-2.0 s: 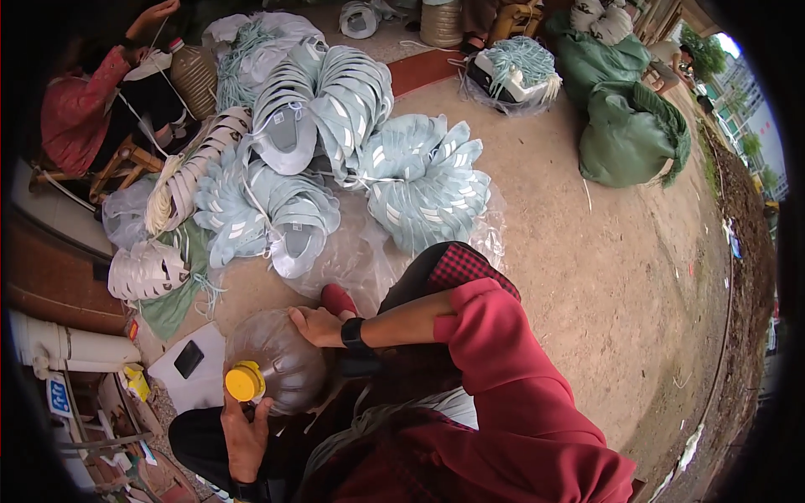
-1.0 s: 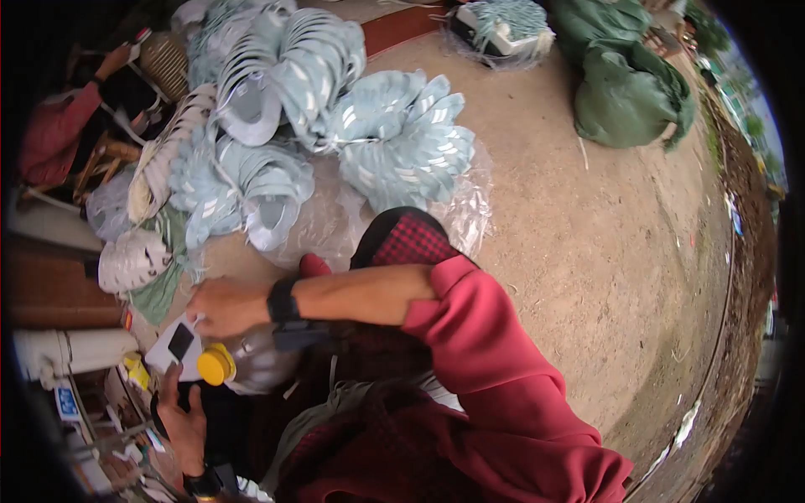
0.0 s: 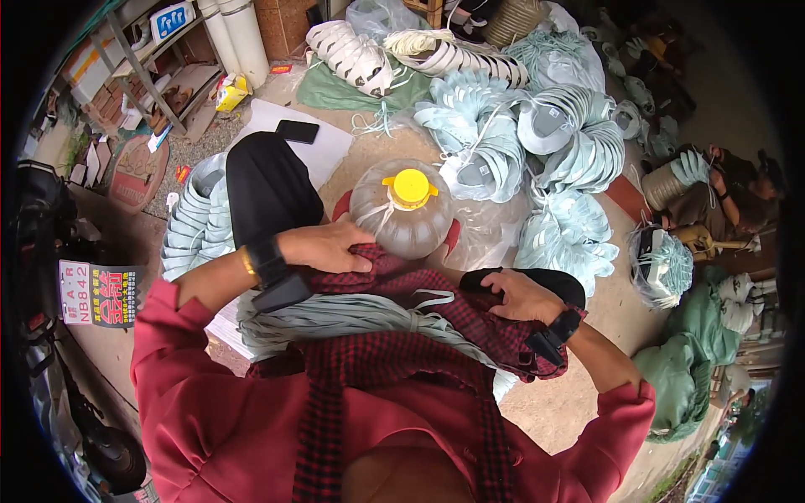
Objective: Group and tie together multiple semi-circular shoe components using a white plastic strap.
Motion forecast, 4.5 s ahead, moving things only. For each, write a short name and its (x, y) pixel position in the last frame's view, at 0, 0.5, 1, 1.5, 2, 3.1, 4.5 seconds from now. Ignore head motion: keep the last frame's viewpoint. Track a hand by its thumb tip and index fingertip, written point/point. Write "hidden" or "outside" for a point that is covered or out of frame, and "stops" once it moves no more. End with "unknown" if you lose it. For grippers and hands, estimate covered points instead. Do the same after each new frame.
bundle of light blue shoe uppers: (472, 136) (472, 136) (472, 136) (472, 136) (472, 136) (472, 128) (428, 154)
long white strap: (478, 132) (478, 132) (478, 132) (478, 132) (478, 132) (489, 128) (469, 146)
left hand: (364, 260)/(363, 241) (238, 92)/(242, 87) (269, 129)/(248, 95) (372, 126)/(365, 123) (341, 204)/(352, 159) (397, 140)/(395, 140) (420, 129)/(417, 114)
right hand: (491, 303)/(487, 286) (575, 122)/(576, 117) (535, 156)/(535, 161) (555, 199)/(551, 200) (543, 166)/(540, 166) (465, 166)/(464, 165) (479, 140)/(482, 145)

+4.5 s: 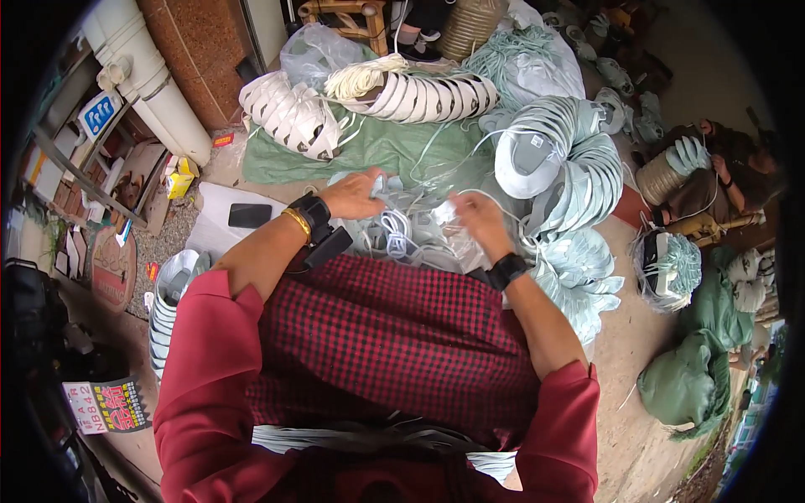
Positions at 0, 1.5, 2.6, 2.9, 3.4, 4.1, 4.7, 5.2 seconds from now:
long white strap: (443, 211) (472, 190) (448, 184) (499, 167) (453, 181) (443, 196) (425, 178) (437, 205)
left hand: (380, 206)/(375, 181) (383, 234)/(382, 218) (414, 202)/(400, 212) (347, 112)/(338, 123) (343, 109)/(347, 121) (357, 120)/(363, 131) (408, 157)/(419, 160) (446, 184)/(457, 187)
right hand: (454, 201)/(460, 203) (521, 163)/(510, 174) (519, 160)/(507, 160) (635, 221)/(627, 212) (563, 207)/(557, 205) (542, 215)/(538, 219) (529, 212)/(528, 207) (430, 229)/(417, 205)

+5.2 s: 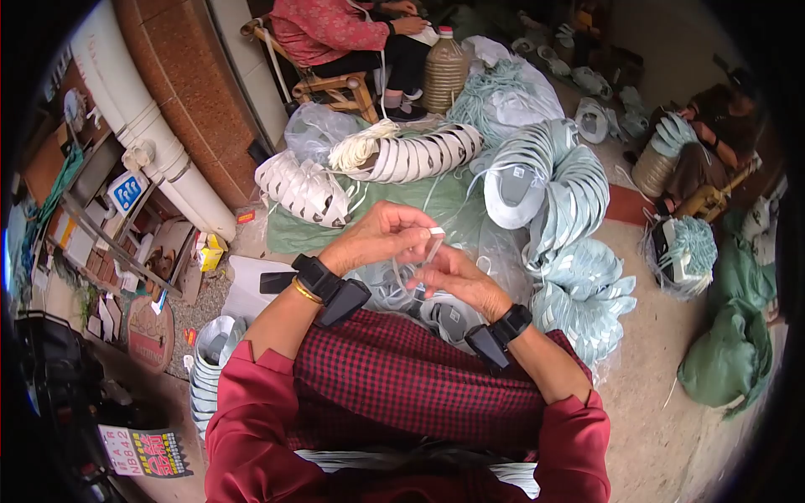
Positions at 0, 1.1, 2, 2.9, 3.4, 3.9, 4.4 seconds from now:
long white strap: (425, 251) (425, 188) (457, 198) (433, 215) (449, 219) (453, 214) (442, 207)
left hand: (426, 232)/(437, 233) (326, 166)/(325, 179) (371, 171)/(374, 182) (366, 197)/(364, 205) (365, 208)/(363, 212) (340, 186)/(344, 191) (323, 183)/(336, 185)
right hand: (420, 271)/(409, 254) (531, 200)/(519, 214) (550, 205)/(545, 209) (534, 212)/(527, 219) (548, 237)/(537, 241) (544, 237)/(534, 240) (543, 241)/(534, 238)

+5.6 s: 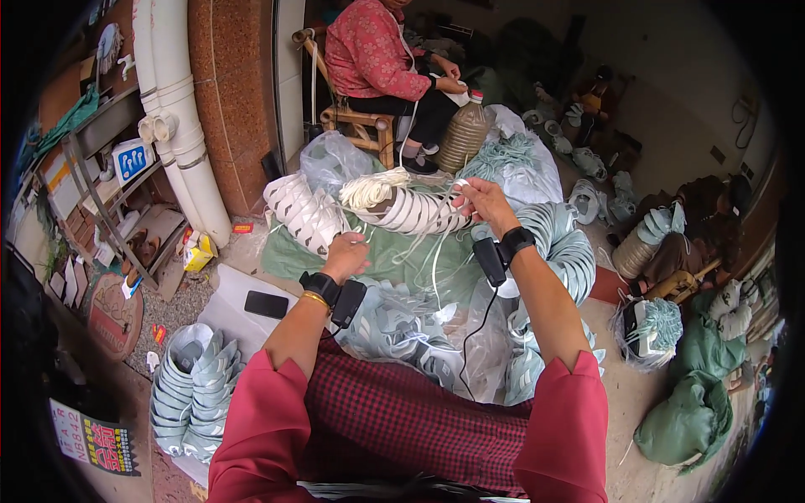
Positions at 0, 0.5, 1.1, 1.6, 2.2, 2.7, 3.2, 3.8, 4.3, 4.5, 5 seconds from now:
long white strap: (443, 226) (446, 229) (450, 225) (442, 240) (441, 313) hidden hidden hidden hidden hidden hidden
light blue tying lace: (405, 340) (405, 340) (405, 340) (405, 340) (405, 340) (405, 340) (424, 345) (425, 345) (426, 345) (416, 344) (426, 345)
left hand: (368, 246)/(363, 239) (370, 246)/(366, 240) (373, 250)/(372, 245) (374, 250)/(374, 249) (379, 256)/(376, 255) (379, 264)/(376, 263) (376, 268)/(373, 270) (379, 272)/(376, 264) (379, 268)/(371, 251) (366, 204)/(353, 203) (452, 189)/(415, 170)
right hand: (464, 188)/(455, 192) (463, 193)/(454, 185) (466, 199)/(464, 184) (461, 209)/(459, 195) (449, 299)/(448, 303) (441, 305)/(435, 300) (463, 361)/(457, 359) (460, 366)/(456, 362) (459, 370)/(454, 364) (460, 363)/(455, 357) (464, 355)/(459, 347)

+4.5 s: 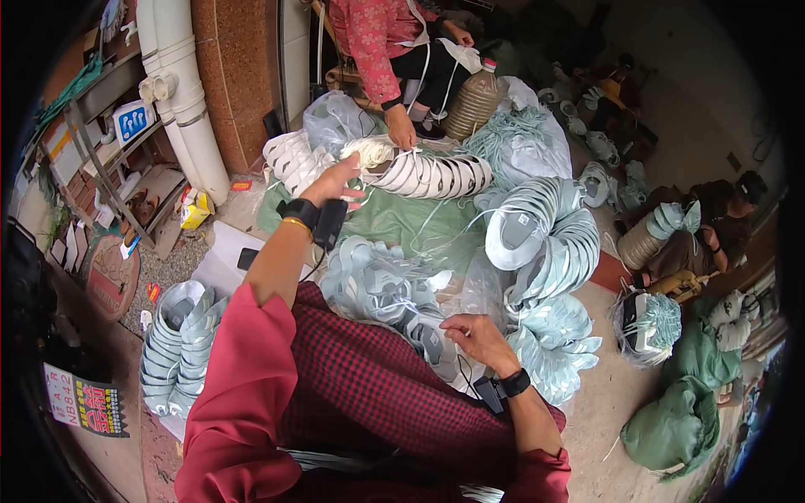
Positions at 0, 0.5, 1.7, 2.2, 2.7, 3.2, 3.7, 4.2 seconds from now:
bundle of light blue shoe uppers: (387, 292) (387, 292) (387, 292) (387, 292) (386, 290) (401, 303) stops
cream-white lace: hidden (481, 95) (291, 217) (207, 275) hidden hidden hidden hidden
light blue tying lace: (409, 309) (418, 311) hidden (411, 302) (406, 306) (427, 297) (443, 287) (419, 264)
left hand: (368, 161)/(357, 161) (457, 149)/(422, 130) (320, 240)/(335, 234) (214, 262)/(205, 237) (335, 262)/(340, 257) (399, 300)/(406, 292) (405, 289)/(402, 285) (437, 216)/(441, 233)
right hand: (453, 335)/(448, 328) (458, 326)/(454, 318) (298, 186)/(302, 196) (454, 289)/(450, 287) (413, 304)/(415, 304) (444, 276)/(434, 293) (478, 275)/(475, 279) (409, 303)/(411, 289)

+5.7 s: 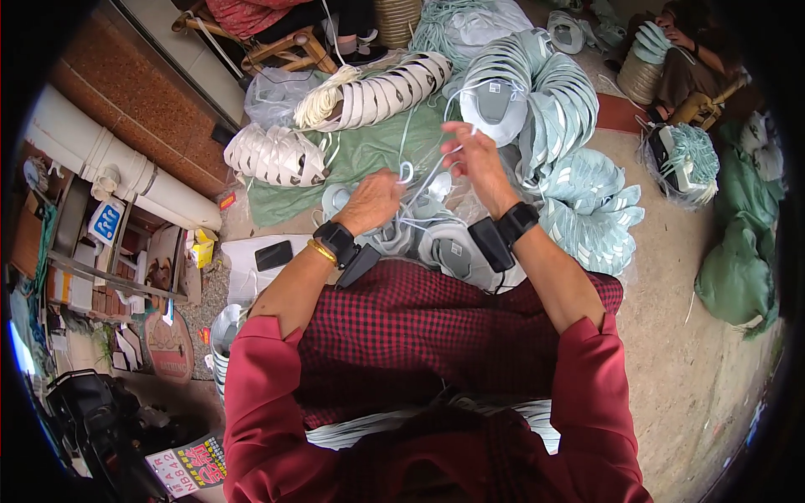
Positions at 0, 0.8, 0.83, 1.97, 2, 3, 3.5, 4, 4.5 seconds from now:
bundle of light blue shoe uppers: (405, 229) (395, 210) (394, 208) (397, 191) (394, 191) (391, 198) (393, 192) (379, 201) (379, 201)
light blue tying lace: (425, 176) (394, 221) (393, 218) (425, 213) (421, 210) (452, 128) (453, 196) (418, 146) (577, 181)
left hand: (406, 189)/(400, 193) (368, 249)/(339, 218) (369, 247)/(338, 219) (395, 254)/(391, 252) (392, 251)/(387, 246) (383, 258)/(380, 207) (390, 260)/(385, 212) (361, 169)/(358, 151) (419, 246)/(406, 245)
right hand: (458, 141)/(445, 141) (394, 233)/(406, 220) (391, 228)/(404, 216) (429, 229)/(428, 227) (424, 227)/(424, 226) (539, 67)/(537, 55) (431, 230)/(438, 238) (465, 145)/(481, 177) unknown

